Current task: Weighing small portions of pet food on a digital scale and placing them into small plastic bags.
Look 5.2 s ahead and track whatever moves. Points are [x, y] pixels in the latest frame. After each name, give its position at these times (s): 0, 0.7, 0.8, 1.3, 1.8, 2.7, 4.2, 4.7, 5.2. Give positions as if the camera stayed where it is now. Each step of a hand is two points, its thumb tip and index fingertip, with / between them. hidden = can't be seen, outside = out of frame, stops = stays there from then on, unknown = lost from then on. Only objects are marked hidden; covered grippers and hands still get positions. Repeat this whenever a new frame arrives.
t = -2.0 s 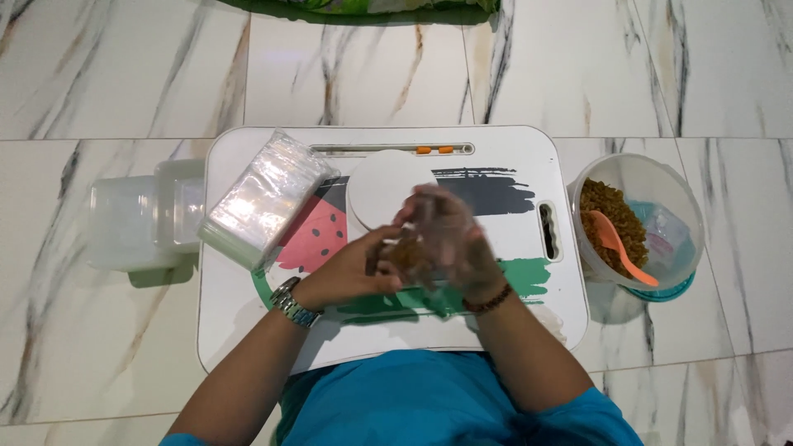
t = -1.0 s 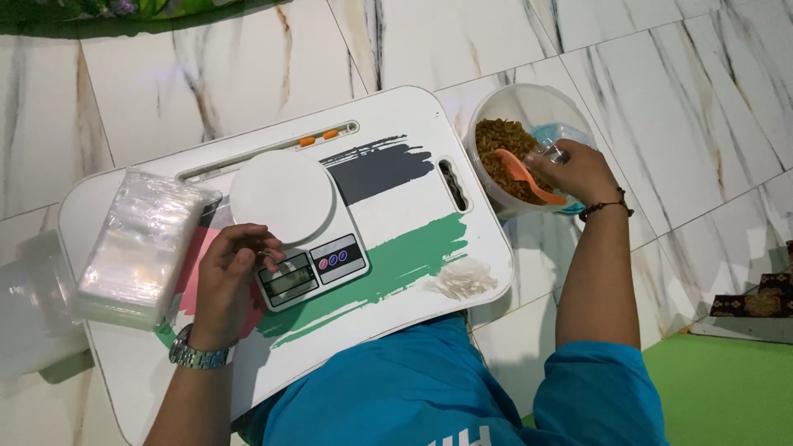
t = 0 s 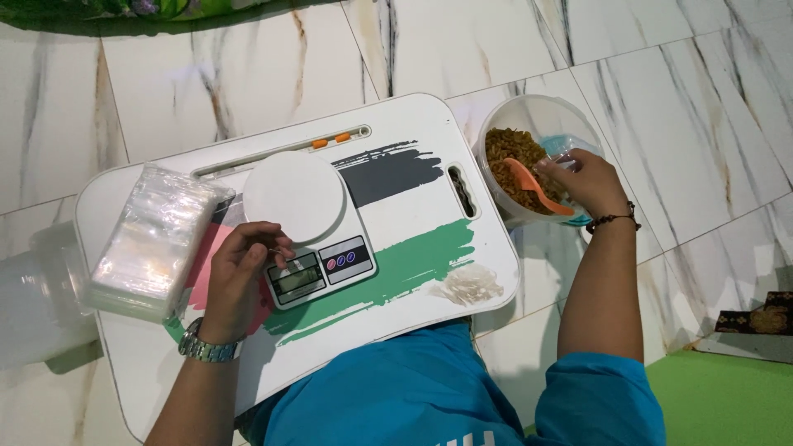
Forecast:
small clear bag of pet food: [554, 177] [550, 176] [542, 168] [358, 230] [280, 228] [283, 223] [308, 191] [298, 195] [298, 195]
left hand: [257, 242]/[277, 224] [256, 243]/[276, 224] [255, 243]/[275, 224] [294, 258]/[301, 228] [298, 251]/[295, 238] [287, 249]/[289, 247] [231, 228]/[239, 213] [226, 228]/[238, 218] [222, 229]/[235, 220]
right hand: [539, 165]/[555, 168] [533, 156]/[544, 159] [536, 145]/[537, 150] [456, 158]/[376, 141] [305, 252]/[298, 209] [304, 245]/[305, 225] [353, 178]/[350, 167] [376, 148]/[362, 153] [393, 143]/[363, 151]

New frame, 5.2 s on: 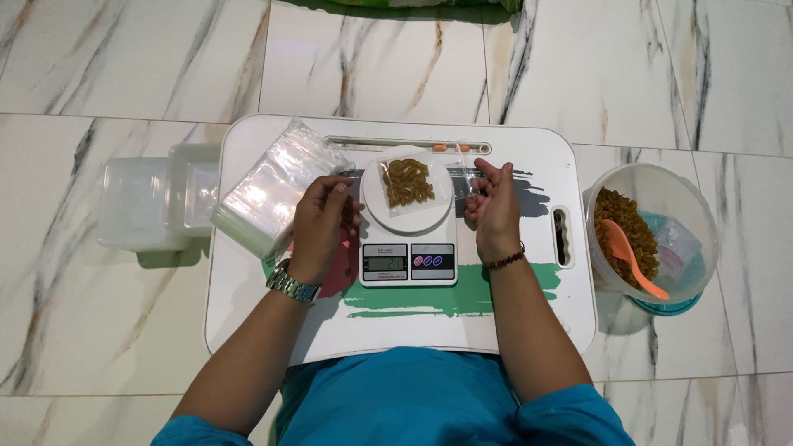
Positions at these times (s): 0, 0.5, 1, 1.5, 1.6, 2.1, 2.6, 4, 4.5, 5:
small clear bag of pet food: [413, 181] [413, 181] [413, 181] [418, 182] [416, 184] [403, 227] [413, 233] outside outside outside
stack of clear plastic bags: [278, 187] [278, 187] [278, 187] [278, 187] [278, 187] [278, 187] [278, 187] hidden hidden [332, 155]
left hand: [338, 186]/[350, 182] [339, 186]/[350, 182] [339, 185]/[351, 182] [341, 188]/[352, 183] [345, 191]/[352, 186] [405, 236]/[407, 220] [392, 239]/[396, 227] unknown
right hand: [515, 164]/[477, 161] [505, 163]/[473, 163] [483, 165]/[470, 162] [466, 180]/[465, 170] [471, 185]/[473, 173] [434, 235]/[435, 205] [438, 250]/[433, 228] outside outside outside

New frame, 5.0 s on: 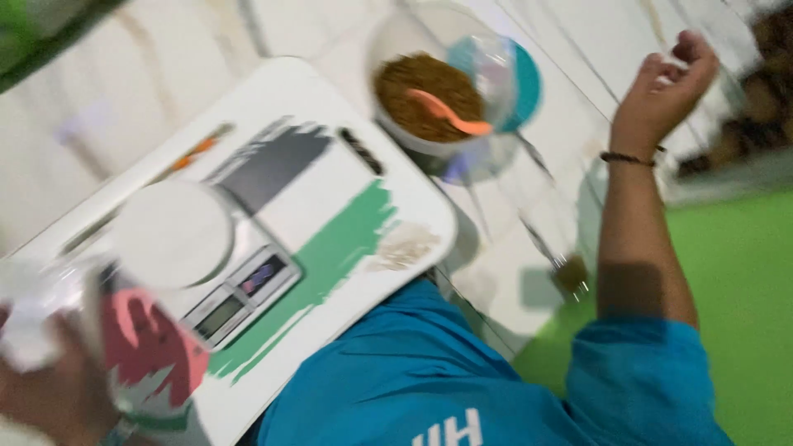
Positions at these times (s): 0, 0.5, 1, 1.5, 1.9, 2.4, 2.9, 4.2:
stack of clear plastic bags: [43, 310] [15, 332] [60, 338] [87, 326] [94, 325] [95, 327] [95, 321] outside
left hand: [56, 320]/[6, 310] [80, 317]/outside [128, 326]/[24, 325] [140, 320]/[61, 317] [148, 323]/[59, 325] [152, 321]/[48, 329] [141, 317]/[39, 327] [46, 344]/outside
right hand: [658, 57]/[689, 32] [155, 248]/[116, 220] [96, 279]/[82, 273] [112, 288]/[138, 307] [126, 293]/[160, 305] [129, 307]/[140, 308] [134, 288]/[134, 290] [154, 194]/[146, 188]

